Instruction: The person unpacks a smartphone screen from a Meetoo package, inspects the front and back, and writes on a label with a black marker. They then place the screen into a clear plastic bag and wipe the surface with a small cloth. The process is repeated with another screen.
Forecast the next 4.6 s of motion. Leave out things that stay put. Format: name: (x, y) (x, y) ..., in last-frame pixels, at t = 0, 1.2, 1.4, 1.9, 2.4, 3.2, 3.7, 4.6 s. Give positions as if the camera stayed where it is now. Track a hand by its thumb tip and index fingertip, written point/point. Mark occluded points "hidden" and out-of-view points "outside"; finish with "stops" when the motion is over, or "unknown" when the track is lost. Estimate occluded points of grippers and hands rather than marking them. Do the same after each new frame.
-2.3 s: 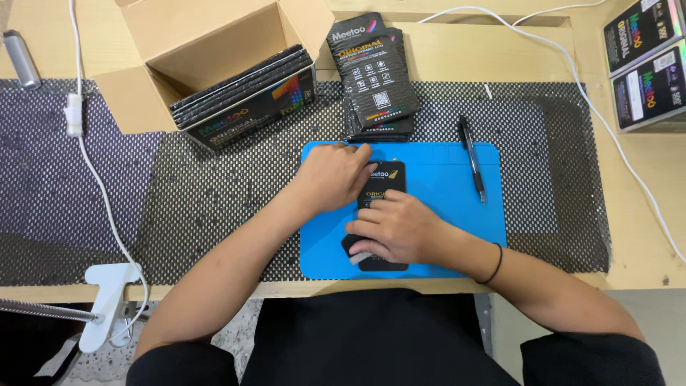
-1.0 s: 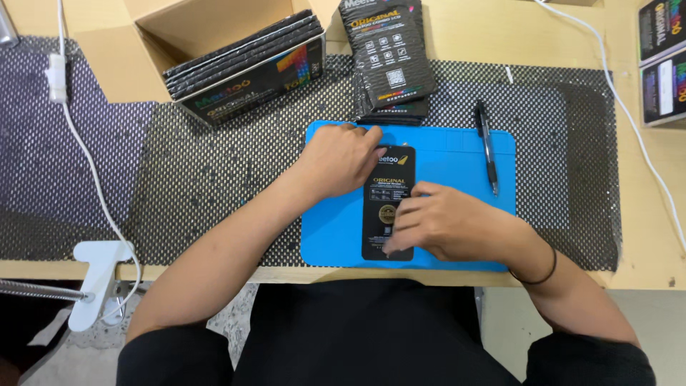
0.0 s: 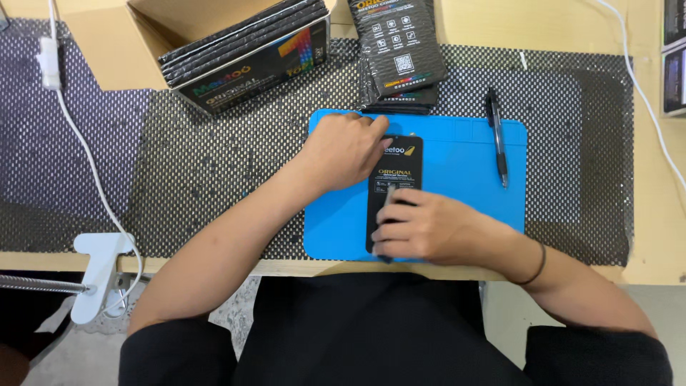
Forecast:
smartphone screen with flex cable: (394, 195) (397, 193) (390, 193) (376, 177) (387, 129) (451, 89) (454, 89) (444, 93)
black squeegee with beige edge: (387, 220) (529, 146) (550, 144) stops
left hand: (381, 146)/(374, 137) (400, 148)/(352, 158) (396, 134)/(356, 166) (393, 129)/(381, 158) (372, 99)/(379, 75) (427, 197)/(436, 192) (422, 189)/(445, 203) (426, 196)/(437, 202)
right hand: (378, 247)/(384, 248) (426, 154)/(421, 142) (423, 174)/(407, 136) (443, 136)/(422, 112) (410, 180)/(407, 189) (467, 152)/(452, 158) (468, 151)/(453, 160) (463, 156)/(447, 164)

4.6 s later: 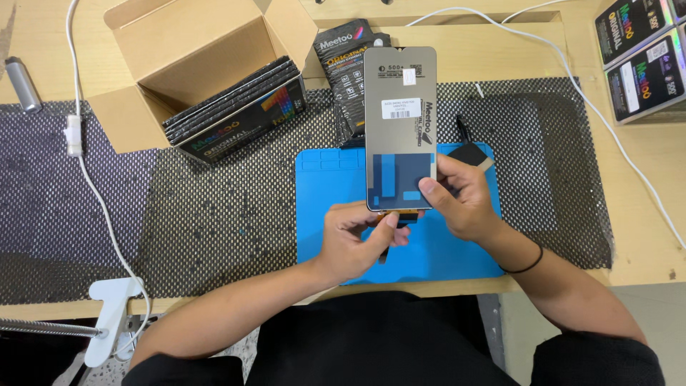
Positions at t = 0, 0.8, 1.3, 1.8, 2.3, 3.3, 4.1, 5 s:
smartphone screen with flex cable: (401, 129) (405, 126) (412, 120) (456, 89) (456, 84) (415, 115) (392, 158) (379, 191)
left hand: (395, 217)/(406, 221) (397, 212)/(404, 214) (394, 208)/(408, 226) (413, 227)/(428, 213) (427, 251)/(432, 233) (425, 291)/(424, 276) (406, 214)/(435, 229) (404, 220)/(400, 215)
right hand: (428, 179)/(417, 188) (427, 178)/(416, 186) (431, 170)/(420, 179) (470, 143)/(457, 152) (474, 122)/(461, 120) (430, 145)/(416, 152) (417, 170)/(400, 181) (412, 198)/(398, 227)

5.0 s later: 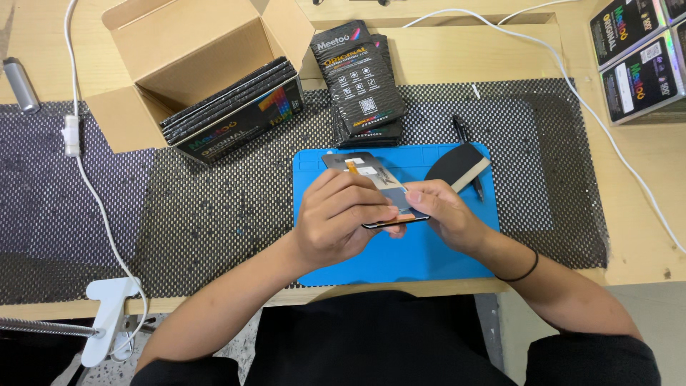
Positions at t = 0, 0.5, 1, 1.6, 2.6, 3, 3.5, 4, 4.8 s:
smartphone screen with flex cable: (375, 190) (432, 116) (424, 150) (411, 153) (422, 193) (413, 205) (397, 200) (397, 200) (371, 150)
left hand: (400, 218)/(395, 213) (396, 198)/(350, 122) (360, 165)/(367, 160) (339, 151)/(355, 151) (378, 185)/(389, 177) (378, 186)/(394, 176) (384, 201)/(408, 201) (385, 202)/(403, 206) (342, 149)/(338, 145)
right hand: (408, 196)/(394, 226) (414, 185)/(412, 183) (465, 138)/(495, 89) (441, 147)/(453, 149) (431, 208)/(437, 199) (425, 228)/(423, 220) (413, 215)/(404, 213) (411, 214)/(400, 209) (399, 173)/(403, 165)

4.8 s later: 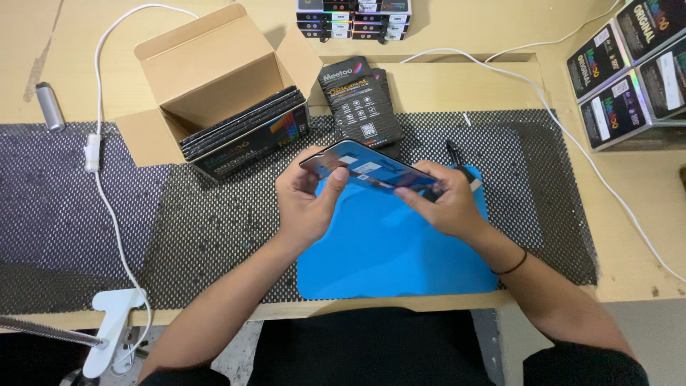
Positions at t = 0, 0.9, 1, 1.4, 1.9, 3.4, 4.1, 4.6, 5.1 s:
smartphone screen with flex cable: (372, 169) (400, 182) (400, 181) (400, 182) (414, 163) (402, 246) (395, 224) (350, 163) (418, 199)
left hand: (347, 167)/(343, 163) (346, 172)/(354, 173) (347, 172)/(353, 174) (347, 169)/(355, 173) (381, 184)/(375, 178) (392, 234)/(397, 241) (389, 223)/(383, 231) (356, 171)/(334, 158) (394, 208)/(402, 185)
right hand: (397, 191)/(401, 184) (438, 177)/(443, 173) (437, 175)/(443, 172) (438, 177)/(443, 173) (460, 169)/(468, 170) (411, 265)/(403, 262) (408, 234)/(403, 210) (392, 201)/(390, 197) (433, 156)/(436, 161)

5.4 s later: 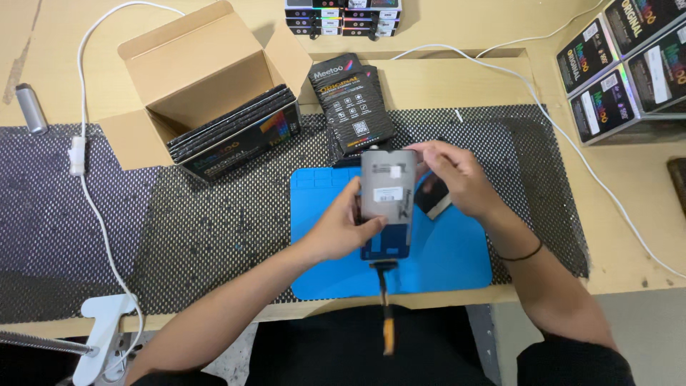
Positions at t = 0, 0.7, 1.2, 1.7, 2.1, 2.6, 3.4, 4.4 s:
smartphone screen with flex cable: (387, 205) (378, 205) (361, 231) (367, 238) stops
black pen: (454, 170) (456, 173) (461, 132) (415, 186) (381, 200) (376, 199) stops
left hand: (387, 214)/(386, 186) (363, 192)/(364, 176) (351, 208)/(340, 204) (349, 215)/(343, 204) (343, 211)/(339, 205) stops
right hand: (424, 150)/(408, 147) (447, 155)/(461, 155) (488, 128)/(497, 113) (430, 182)/(425, 172) (359, 229)/(370, 223) (358, 213)/(377, 217) stops

